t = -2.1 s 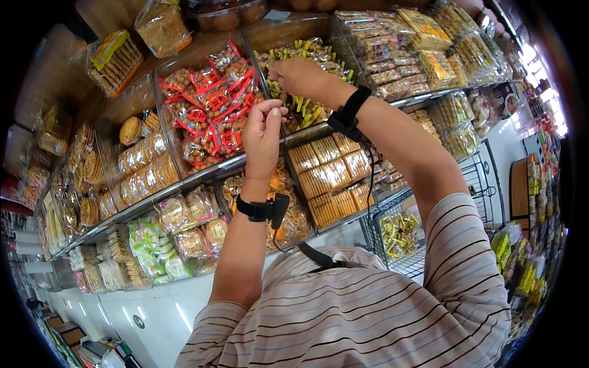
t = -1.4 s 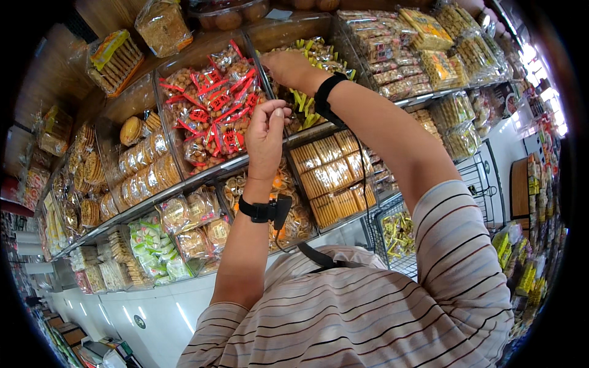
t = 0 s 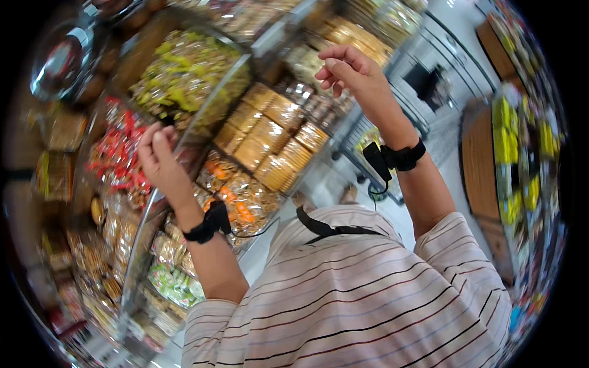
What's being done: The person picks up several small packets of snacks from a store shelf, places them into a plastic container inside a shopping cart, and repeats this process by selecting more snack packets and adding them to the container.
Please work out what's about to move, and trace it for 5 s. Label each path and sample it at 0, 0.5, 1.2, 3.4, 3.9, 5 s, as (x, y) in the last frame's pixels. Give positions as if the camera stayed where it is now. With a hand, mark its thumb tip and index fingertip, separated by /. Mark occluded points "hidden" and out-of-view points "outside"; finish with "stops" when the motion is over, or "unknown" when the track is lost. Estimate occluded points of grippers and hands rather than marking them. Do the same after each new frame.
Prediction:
yellow-edged snack packets: hidden hidden hidden (412, 170) (416, 138) (301, 106)
yellow-edged snack packet: hidden hidden hidden hidden (388, 118) (296, 101)
left hand: (157, 134)/(158, 125) (382, 144)/(379, 145) (374, 159)/(367, 154) (363, 152)/(361, 142) (387, 117)/(384, 111) (286, 122)/(279, 116)
right hand: (331, 61)/(322, 57) (434, 149)/(429, 147) (413, 175)/(409, 177) (418, 171)/(412, 167) (421, 140)/(415, 134) (307, 95)/(297, 95)

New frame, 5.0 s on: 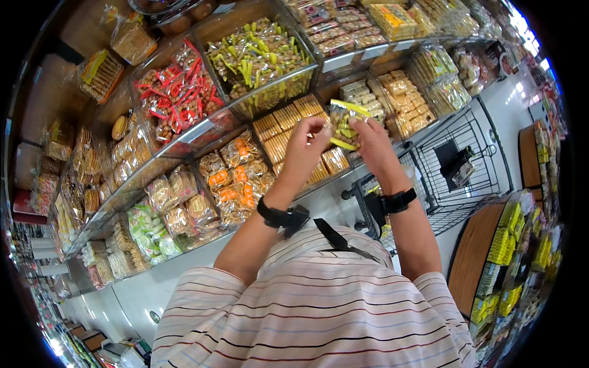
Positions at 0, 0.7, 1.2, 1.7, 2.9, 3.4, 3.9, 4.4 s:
yellow-edged snack packets: (345, 124) (235, 61) (225, 62) (228, 65) (229, 65) (230, 66) hidden hidden
yellow-edged snack packet: (342, 120) (234, 57) (225, 61) hidden hidden hidden hidden hidden
left hand: (327, 132)/(323, 125) (240, 137)/(240, 131) (234, 140)/(235, 134) (239, 137)/(241, 134) (254, 146)/(256, 142) (260, 148)/(259, 145) (328, 153)/(328, 152) (398, 188)/(390, 191)
right hand: (354, 118)/(345, 115) (227, 66)/(246, 56) (228, 76)/(237, 62) (232, 81)/(234, 66) (238, 77)/(234, 69) (240, 55)/(242, 49) (386, 111)/(381, 109) (426, 222)/(422, 219)

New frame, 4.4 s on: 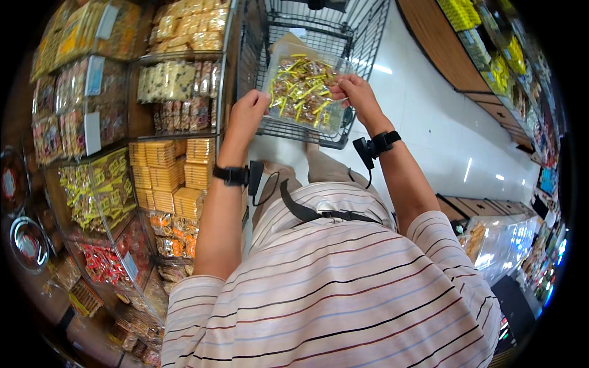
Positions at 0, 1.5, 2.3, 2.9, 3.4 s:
yellow-edged snack packets: hidden (324, 95) (338, 101) (333, 78) (250, 103)
yellow-edged snack packet: hidden hidden (284, 72) (287, 60) (227, 110)
left hand: (268, 96)/(267, 105) (322, 89)/(318, 95) (284, 85)/(286, 77) (271, 67)/(273, 64) (212, 117)/(209, 114)
right hand: (340, 80)/(334, 80) (323, 102)/(330, 86) (340, 97)/(333, 99) (338, 76)/(329, 73) (246, 76)/(234, 96)

